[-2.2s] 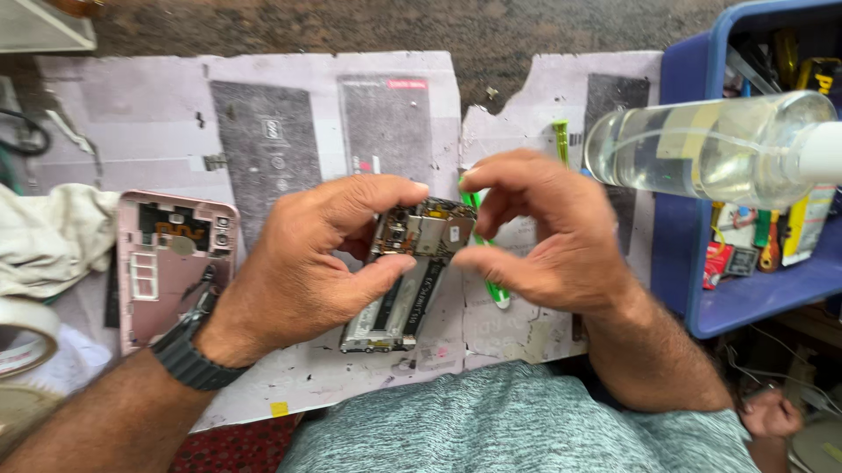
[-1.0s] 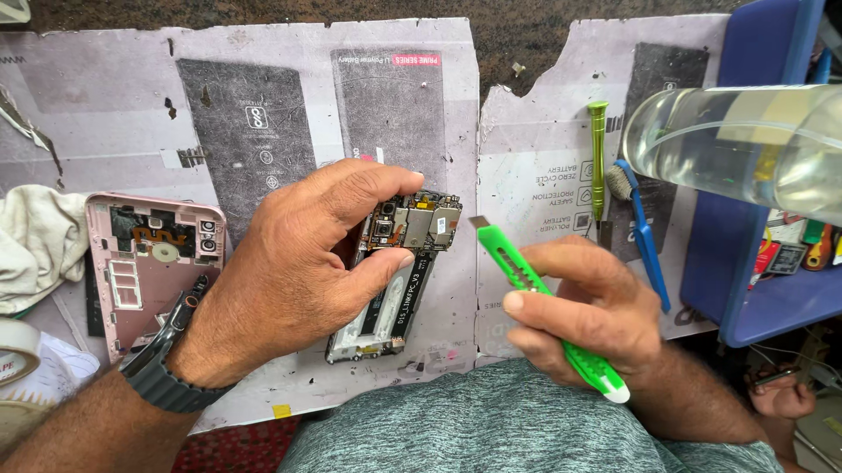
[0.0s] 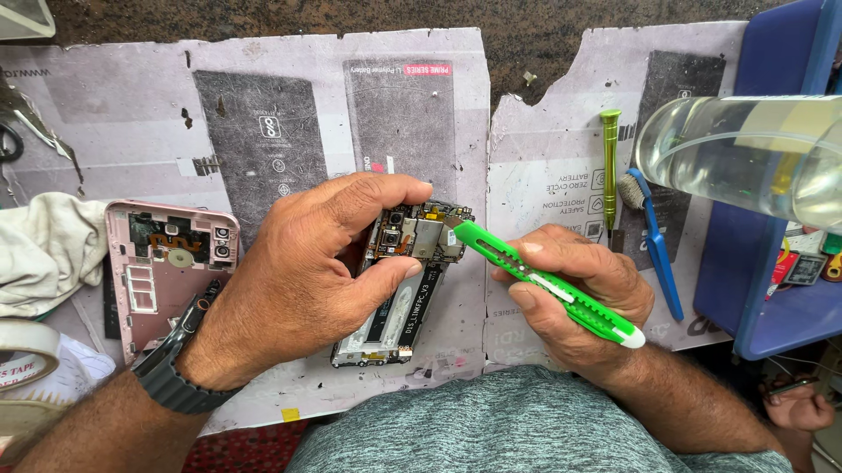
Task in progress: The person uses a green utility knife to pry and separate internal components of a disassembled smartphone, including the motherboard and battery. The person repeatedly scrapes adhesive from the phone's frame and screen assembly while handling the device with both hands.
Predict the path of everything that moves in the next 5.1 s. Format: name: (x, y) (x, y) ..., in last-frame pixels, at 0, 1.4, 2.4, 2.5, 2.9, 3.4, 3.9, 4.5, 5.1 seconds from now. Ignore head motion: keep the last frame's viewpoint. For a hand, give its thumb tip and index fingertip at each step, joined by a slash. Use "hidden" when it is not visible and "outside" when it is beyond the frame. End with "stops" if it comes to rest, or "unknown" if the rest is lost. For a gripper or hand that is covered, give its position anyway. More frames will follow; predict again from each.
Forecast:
green utility knife: (546, 284) (548, 278) (564, 308) (560, 309) (601, 332) (576, 339) (547, 327) (540, 322) (526, 328)
smartphone frame and screen assembly: (393, 286) (389, 290) (367, 313) (363, 314) (381, 312) (380, 309) (371, 316) (364, 318) (360, 320)
smartphone motherboard: (421, 234) (419, 239) (409, 264) (406, 264) (416, 261) (405, 257) (406, 266) (402, 271) (401, 275)
small piece of yellow tape: (432, 214) (432, 222) (427, 249) (424, 250) (425, 250) (409, 245) (413, 252) (413, 259) (412, 263)
left hand: (415, 269)/(427, 188) (414, 272)/(428, 196) (420, 287)/(425, 225) (421, 282)/(424, 229) (413, 275)/(427, 219) (405, 270)/(414, 223) (405, 267)/(420, 225) (403, 273)/(418, 234) (401, 278)/(420, 239)
right hand: (518, 290)/(529, 251) (520, 287)/(530, 246) (547, 348)/(560, 294) (534, 340)/(553, 303) (574, 357)/(591, 314) (531, 328)/(545, 324) (513, 328)/(510, 313) (508, 316)/(502, 310) (500, 338)/(489, 324)

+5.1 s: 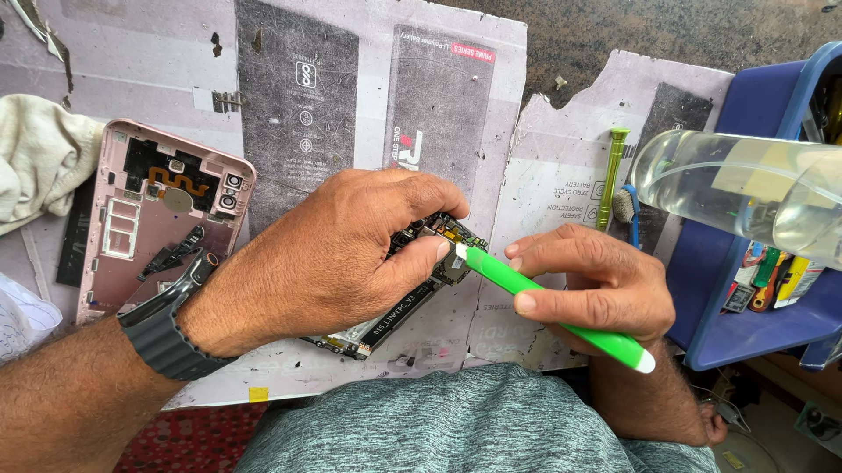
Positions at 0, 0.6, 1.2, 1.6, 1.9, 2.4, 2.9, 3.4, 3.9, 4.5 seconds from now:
green utility knife: (556, 307) (549, 314) (546, 314) (544, 313) (533, 318) (533, 316) (537, 316) (533, 267) (491, 263) (491, 263)
smartphone frame and screen assembly: (388, 288) (386, 292) (386, 293) (384, 293) (383, 293) (390, 290) (390, 290) (388, 299) (377, 303) (377, 300)
left hand: (440, 248)/(458, 213) (443, 248)/(459, 222) (442, 250)/(458, 230) (439, 249)/(458, 230) (439, 249)/(458, 233) (448, 247)/(462, 228) (449, 239)/(458, 223) (444, 239)/(464, 228) (441, 238)/(454, 236) (445, 234)/(454, 234)
right hand: (527, 317)/(522, 301) (517, 322)/(509, 305) (516, 319)/(511, 305) (512, 312)/(511, 305) (514, 307)/(501, 308) (513, 302)/(502, 300) (510, 302)/(507, 300) (512, 251)/(511, 236) (460, 262)/(473, 243) (459, 254)/(464, 242)

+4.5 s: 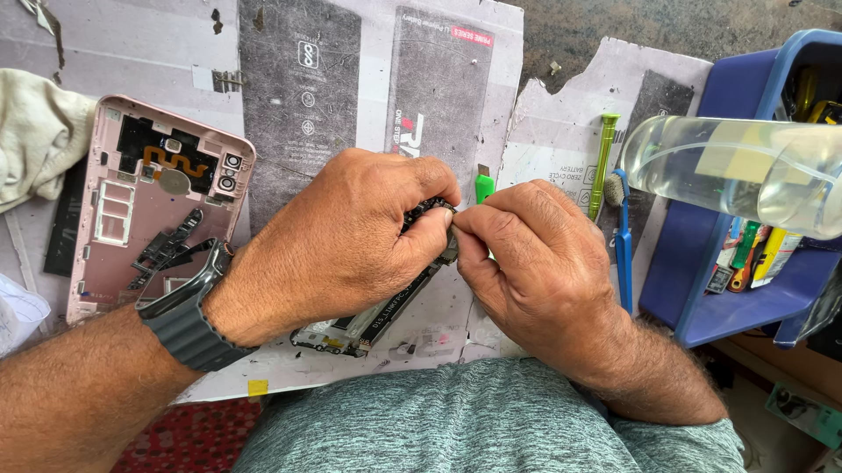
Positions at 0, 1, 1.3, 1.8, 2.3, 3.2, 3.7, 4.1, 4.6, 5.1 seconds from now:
left hand: (446, 213)/(452, 214) (427, 237)/(433, 224) (428, 238)/(428, 227) (425, 238)/(425, 227) (424, 243)/(424, 232) stops
right hand: (458, 234)/(464, 221) (448, 225)/(459, 210) (448, 222)/(463, 216) (448, 218)/(462, 218) (451, 217)/(463, 222) (447, 215)/(464, 216) (443, 216)/(464, 220) (441, 215)/(465, 223) stops

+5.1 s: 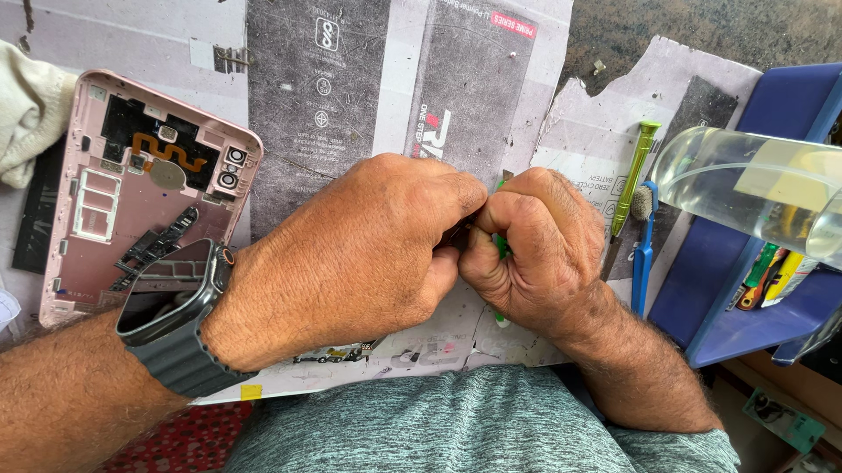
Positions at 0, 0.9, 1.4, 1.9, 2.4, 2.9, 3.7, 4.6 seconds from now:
smartphone frame and screen assembly: (383, 286) (382, 288) (395, 292) (416, 295) (426, 290) (432, 289) (433, 274) (430, 279)
smartphone motherboard: (454, 234) (456, 238) (462, 239) (476, 240) (475, 223) (482, 224) (477, 217) (474, 215)
small piece of yellow tape: hidden hidden (573, 187) (631, 143) (655, 126) (689, 132) (639, 170) hidden
left hand: (451, 251)/(447, 241) (446, 253)/(440, 242) (460, 256)/(478, 210) (477, 259)/(496, 210) (478, 250)/(496, 202) (479, 245)/(499, 200) (477, 241)/(496, 179) (473, 242)/(496, 181)
right hand: (459, 218)/(490, 221) (486, 204)/(510, 214) (594, 190)/(580, 198) (649, 144)/(621, 152) (669, 130)/(635, 137) (695, 132)/(730, 75) (644, 145)/(694, 138) (647, 144)/(633, 146)

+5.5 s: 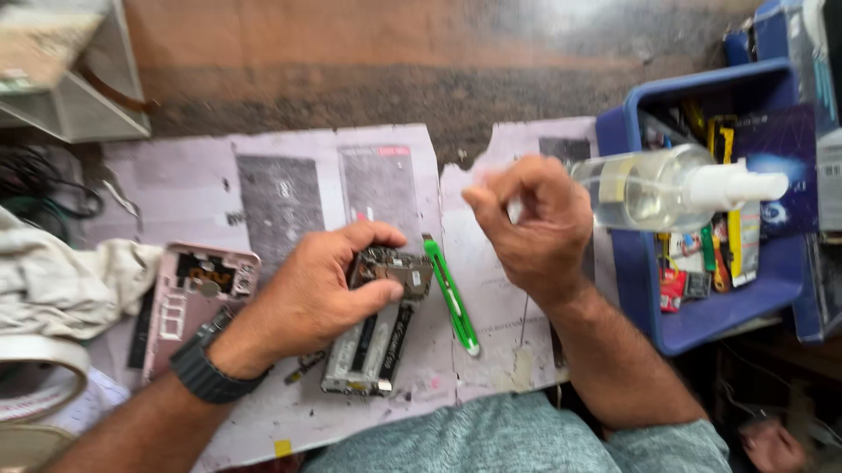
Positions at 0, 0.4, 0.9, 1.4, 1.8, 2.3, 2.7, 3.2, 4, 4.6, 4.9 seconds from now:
green utility knife: (451, 296) (451, 296) (457, 283) (543, 327) (482, 321) (454, 326) (456, 327) (454, 326) (492, 309) (468, 278) (468, 275)
smartphone frame and screen assembly: (374, 322) (368, 310) (369, 303) (367, 300) (365, 300) (359, 302) (359, 303) (356, 304) (357, 308) stops
smartphone motherboard: (393, 272) (389, 266) (389, 265) (385, 264) (385, 263) (377, 263) (378, 262) (377, 262) (381, 270) stops
left hand: (393, 290)/(402, 249) (390, 278)/(399, 236) (387, 274)/(399, 237) (385, 281)/(398, 241) (382, 274)/(393, 240) (379, 265)/(389, 240) (377, 268)/(389, 240) (377, 266)/(390, 242) (377, 273)/(393, 252) stops
right hand: (472, 191)/(499, 186) (442, 215)/(463, 200) (454, 296)/(451, 262) (492, 317)/(499, 268) (446, 316)/(436, 293) (436, 319)/(422, 312) (436, 315)/(424, 311) (433, 321)/(422, 314) (449, 298)/(462, 284) (412, 308)/(431, 257) (414, 299)/(434, 256)

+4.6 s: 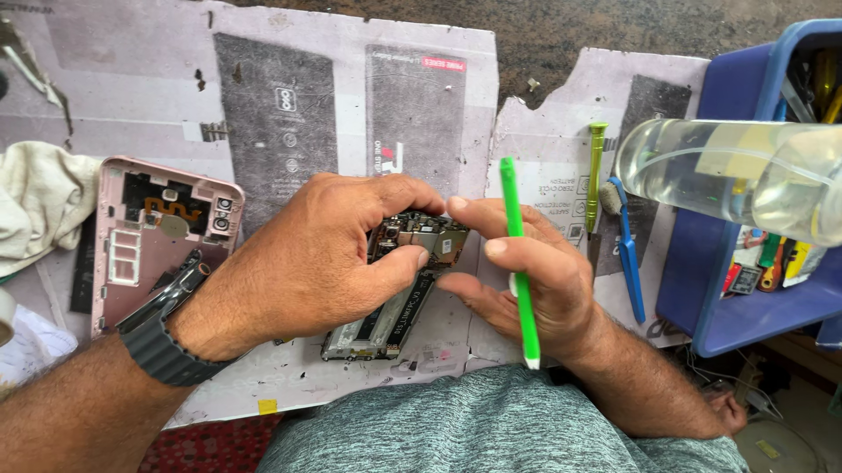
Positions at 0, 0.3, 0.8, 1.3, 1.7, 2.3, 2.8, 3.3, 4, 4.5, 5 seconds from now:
green utility knife: (520, 263) (521, 258) (533, 267) (538, 270) (537, 278) (536, 291) (625, 277) (647, 263) (651, 257) (637, 281) (624, 300)
smartphone frame and screen assembly: (387, 286) (389, 288) (393, 283) (397, 279) (393, 277) (392, 275) (388, 278) (413, 282) (396, 290) (392, 296) (392, 296)
smartphone motherboard: (421, 239) (422, 240) (426, 246) (430, 252) (430, 253) (427, 264) (497, 229) (530, 192) (526, 238) (515, 267) (502, 288)
left hand: (413, 249)/(439, 211) (421, 253)/(444, 209) (444, 275)/(444, 214) (423, 220)/(447, 212) (415, 213)/(439, 208) (407, 210)/(440, 211) (395, 218)/(439, 226) (425, 221)/(433, 196) (403, 232)/(412, 188) (381, 201)/(413, 169) (473, 347)/(544, 296)
right hand: (444, 289)/(494, 245) (448, 278)/(498, 242) (453, 296)/(504, 249) (457, 295)/(507, 250) (459, 289)/(508, 257) (453, 293)/(511, 272) (503, 262)/(620, 245) (525, 239)/(646, 236) (521, 266)/(650, 236) (511, 284)/(637, 278) (509, 299)/(626, 303)

